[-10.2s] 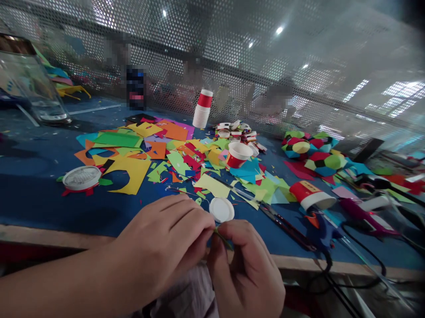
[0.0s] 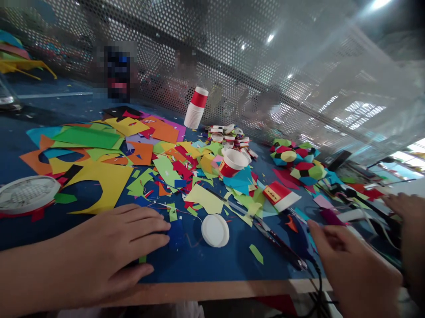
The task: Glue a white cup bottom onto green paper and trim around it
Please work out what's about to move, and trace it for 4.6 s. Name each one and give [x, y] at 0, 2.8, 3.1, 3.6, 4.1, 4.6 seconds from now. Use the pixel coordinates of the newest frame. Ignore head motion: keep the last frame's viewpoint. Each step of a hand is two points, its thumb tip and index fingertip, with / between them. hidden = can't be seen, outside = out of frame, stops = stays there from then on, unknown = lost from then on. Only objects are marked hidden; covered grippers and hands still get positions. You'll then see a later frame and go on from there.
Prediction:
pointed light green paper strip: [256, 254] hidden hidden [258, 280] [315, 270] [247, 256]
left hand: [147, 255]/[171, 243] [154, 255]/[171, 244] [152, 257]/[171, 246] [151, 255]/[171, 246] [152, 255]/[171, 245] [208, 276]/[215, 236]

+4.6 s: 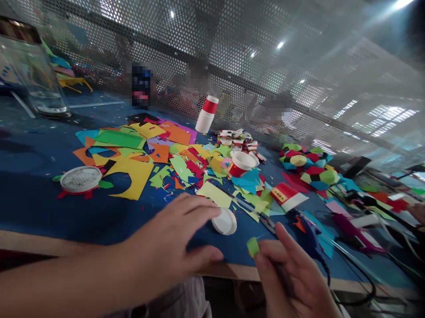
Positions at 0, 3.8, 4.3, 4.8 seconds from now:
pointed light green paper strip: [253, 247] hidden hidden [193, 228]
left hand: [219, 247]/[225, 218] [177, 235]/[186, 230] [186, 252]/[190, 225] [178, 230]/[191, 228]

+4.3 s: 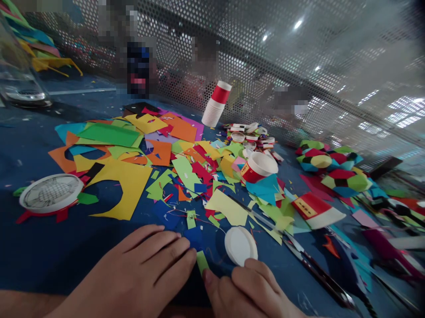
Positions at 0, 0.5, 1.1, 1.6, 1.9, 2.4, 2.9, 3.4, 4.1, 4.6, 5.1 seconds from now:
pointed light green paper strip: hidden [200, 262] [200, 264] [200, 261] [199, 257] [198, 258] [199, 263] [197, 260] [199, 265] [198, 273] [259, 284]
blue paper piece with green tab: [193, 238] [193, 238] [193, 238] [193, 238] [193, 238] [193, 238] [193, 238] [193, 238] [193, 238] [204, 243] [257, 255]
left hand: [192, 317]/[198, 260] [181, 270]/[198, 263] [178, 278]/[195, 264] [180, 277]/[195, 262] [179, 281]/[193, 265] [179, 277]/[194, 262] [176, 278]/[189, 265] [181, 280]/[187, 267] [186, 306]/[193, 265] [185, 300]/[199, 269] outside/[247, 290]

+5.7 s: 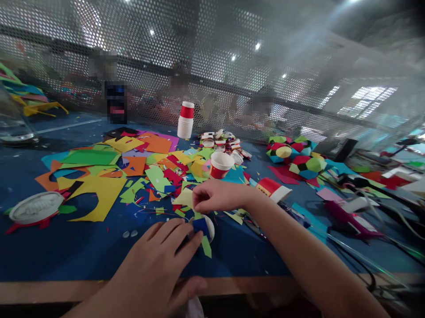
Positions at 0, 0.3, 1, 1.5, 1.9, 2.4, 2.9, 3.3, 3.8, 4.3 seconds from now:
pointed light green paper strip: [207, 246] [203, 248] [201, 253] [199, 254] [199, 254] [199, 257] [199, 254] [200, 258] [200, 258] [199, 253]
blue paper piece with green tab: [201, 227] [199, 229] [197, 229] [194, 231] [194, 230] [194, 234] [193, 232] [193, 234] [194, 234] [193, 230]
left hand: [206, 274]/[205, 238] [206, 277]/[203, 239] [207, 289]/[199, 242] [194, 261]/[194, 240] [189, 265]/[195, 245] [180, 259]/[192, 248] [180, 262]/[190, 251] [179, 260]/[191, 249] [182, 256]/[192, 248] [184, 260]/[191, 250]
right hand: [199, 211]/[198, 212] [199, 212]/[197, 212] [205, 252]/[196, 237] [207, 274]/[192, 239] [201, 275]/[192, 236] [204, 277]/[192, 238] [198, 279]/[192, 234] [201, 277]/[192, 238] [197, 282]/[192, 239] [197, 278]/[194, 236]

